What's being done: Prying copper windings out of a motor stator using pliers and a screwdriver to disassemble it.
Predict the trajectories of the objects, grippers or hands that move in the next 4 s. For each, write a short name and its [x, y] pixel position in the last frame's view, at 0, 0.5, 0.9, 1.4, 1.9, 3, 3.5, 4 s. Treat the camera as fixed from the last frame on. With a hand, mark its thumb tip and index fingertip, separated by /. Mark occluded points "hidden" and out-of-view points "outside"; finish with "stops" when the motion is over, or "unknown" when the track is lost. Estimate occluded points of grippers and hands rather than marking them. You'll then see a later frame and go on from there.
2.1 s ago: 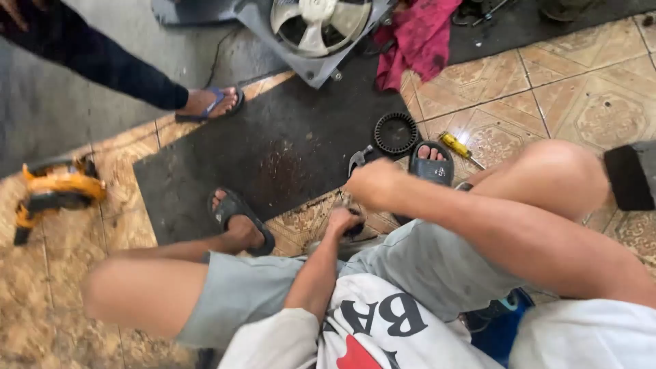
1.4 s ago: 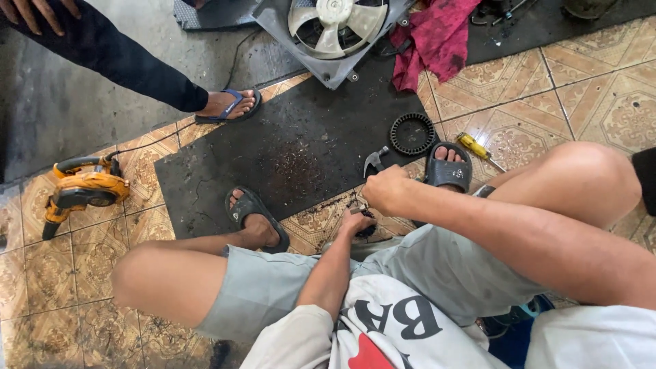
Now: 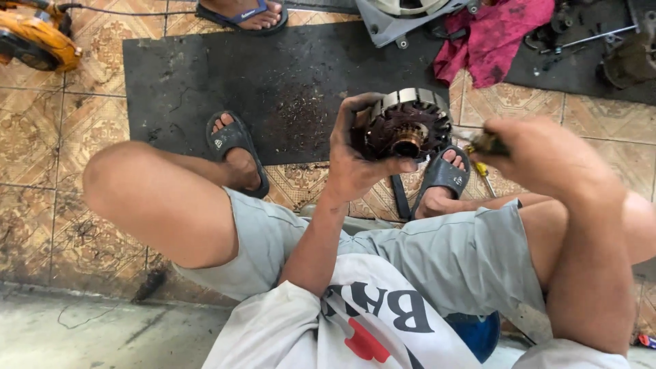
motor stator with copper windings: [408, 127] [406, 129] [381, 132] [375, 112] [353, 117] [412, 141] [408, 139] [371, 108]
yellow and green handled pliers: [480, 141] [457, 159] [440, 159] [434, 152] [433, 158] [462, 167] [459, 167] [446, 143]
left hand: [409, 167]/[381, 104] [406, 170]/[375, 108] [388, 174]/[347, 104] [369, 119]/[340, 92] [349, 125]/[324, 90] [407, 168]/[386, 111] [409, 165]/[384, 110] [384, 125]/[355, 85]
right hand: [480, 158]/[494, 155] [454, 179]/[469, 169] [448, 181]/[457, 165] [445, 178]/[453, 163] [452, 183]/[456, 170] [459, 185]/[470, 175] [458, 183]/[467, 176] [433, 162]/[453, 164]

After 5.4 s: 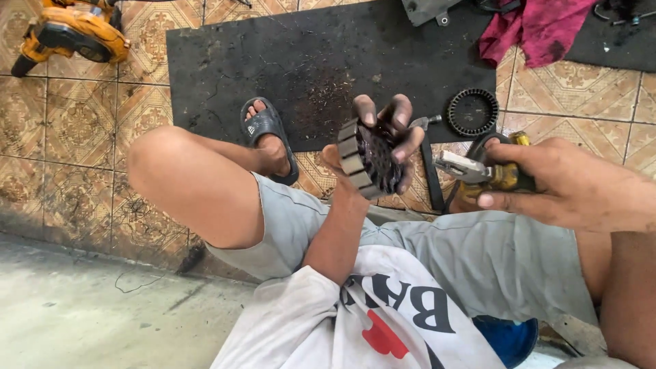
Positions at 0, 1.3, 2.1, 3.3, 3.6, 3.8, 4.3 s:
motor stator with copper windings: [371, 158] [408, 95] [336, 86] [368, 85] [369, 84] [369, 86] [383, 89]
yellow and green handled pliers: [490, 175] [498, 131] hidden [400, 164] stops
yellow handled flat screwdriver: hidden hidden hidden [536, 125] [519, 1] [473, 73] [440, 96]
left hand: [328, 149]/[370, 126] [400, 117]/[390, 66] [329, 77]/[333, 75] [365, 99]/[348, 65] [370, 103]/[351, 69] [368, 109]/[348, 69] [391, 114]/[356, 83]
right hand: [483, 207]/[484, 179] [480, 163]/[503, 156] [424, 142]/[432, 137] [580, 106]/[606, 106] [517, 18]/[542, 19] [462, 92]/[467, 92] [437, 109]/[443, 91]

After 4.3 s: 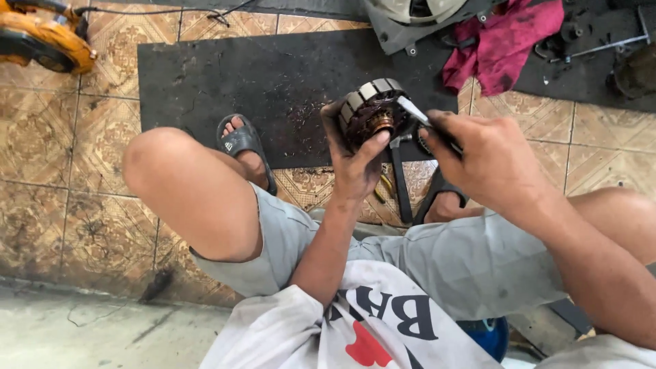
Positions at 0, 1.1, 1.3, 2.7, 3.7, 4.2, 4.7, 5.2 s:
motor stator with copper windings: [375, 114] [380, 111] [380, 109] [362, 123] [355, 118] [343, 112] [334, 120] [324, 124]
yellow handled flat screwdriver: [425, 121] [415, 124] [416, 124] [389, 125] [391, 140] [402, 143] outside outside
left hand: [384, 136]/[349, 107] [390, 132]/[347, 101] [384, 131]/[347, 92] [364, 108]/[360, 107] [325, 87]/[349, 90] [311, 95]/[331, 96] [301, 105]/[320, 101] [289, 104]/[312, 98]
right hand: [425, 133]/[429, 117] [416, 133]/[417, 123] [411, 127]/[420, 123] [386, 127]/[398, 105] [399, 161]/[410, 154] [408, 167]/[420, 152] [580, 33]/[634, 9] [600, 5]/[654, 8]

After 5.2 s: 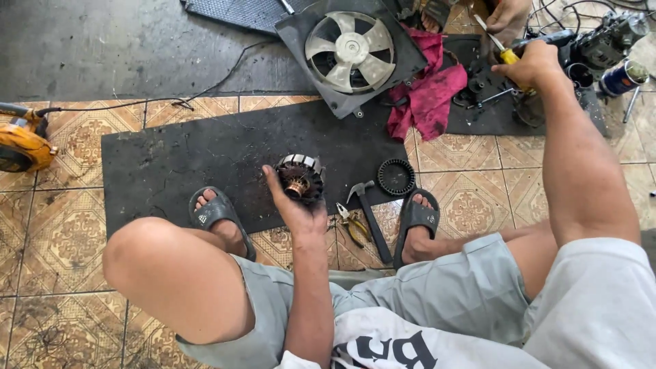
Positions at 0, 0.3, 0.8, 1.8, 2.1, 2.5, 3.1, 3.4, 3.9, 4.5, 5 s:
motor stator with copper windings: [300, 180] [300, 183] [301, 183] [328, 170] [335, 169] [333, 171] [343, 179] [341, 180] [351, 168] [372, 183] [346, 182]
yellow and green handled pliers: [353, 224] [353, 224] [352, 222] [378, 177] [383, 184] [368, 192] [350, 202] [353, 207] [399, 183] [444, 138] [410, 179]
left hand: [268, 168]/[286, 160] [268, 172]/[287, 161] [266, 163]/[288, 166] [306, 165]/[313, 158] [322, 165]/[318, 172] [329, 166]/[324, 178] [312, 163]/[331, 157] [306, 165]/[334, 157] [331, 150]/[346, 151] [371, 165]/[368, 174] [343, 166]/[335, 180]
right hand: [488, 67]/[523, 66] [486, 50]/[527, 37] [351, 239]/[362, 214] [417, 190]/[401, 177] [389, 222]/[388, 199] [389, 216]/[402, 216] [372, 236]/[379, 236] [383, 231]/[373, 218] [416, 210]/[419, 208] [440, 149]/[435, 145] [411, 202]/[427, 202]

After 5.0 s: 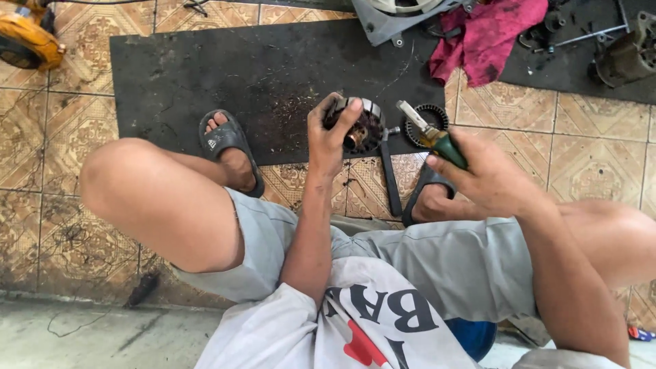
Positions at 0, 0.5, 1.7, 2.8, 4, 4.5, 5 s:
motor stator with copper windings: [359, 126] [369, 135] [336, 109] [366, 114] [380, 130] [346, 116] [338, 107]
yellow and green handled pliers: [433, 136] [426, 142] [435, 142] [419, 115] [439, 117] [448, 129] [444, 122]
left hand: [357, 105]/[346, 122] [383, 119]/[368, 126] [308, 91]/[321, 83] [352, 84]/[338, 104] [406, 110]/[392, 127] [333, 92]/[327, 101] [318, 91]/[302, 100]
right hand: [432, 160]/[451, 163] [418, 169]/[437, 162] [434, 165]/[448, 165] [413, 145]/[435, 124] [420, 144]/[453, 129] [445, 153]/[467, 148] [434, 139]/[451, 133]

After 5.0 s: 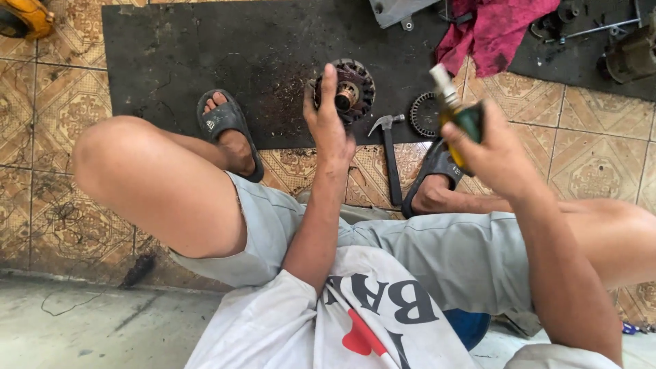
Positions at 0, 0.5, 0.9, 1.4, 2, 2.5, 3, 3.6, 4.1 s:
motor stator with copper windings: [346, 91] [358, 96] [355, 97] [358, 96] [357, 95] [364, 98] [363, 110] [382, 142] [367, 105]
yellow and green handled pliers: [455, 111] [424, 123] [419, 129] [424, 127] [415, 129] [420, 127] [416, 121] [448, 96] [396, 174]
left hand: [329, 72]/[307, 82] [345, 77]/[346, 78] [345, 77]/[336, 79] [347, 79]/[335, 85] [357, 83]/[343, 93] [352, 84]/[347, 92] [344, 77]/[356, 82] [371, 109]/[403, 109] [377, 84]/[362, 95]
right hand: [444, 129]/[462, 123] [418, 143]/[422, 129] [415, 158]/[415, 149] [418, 158]/[413, 155] [412, 149]/[419, 149] [411, 144]/[432, 152] [406, 140]/[423, 138] [434, 115]/[439, 112] [408, 198]/[405, 191]

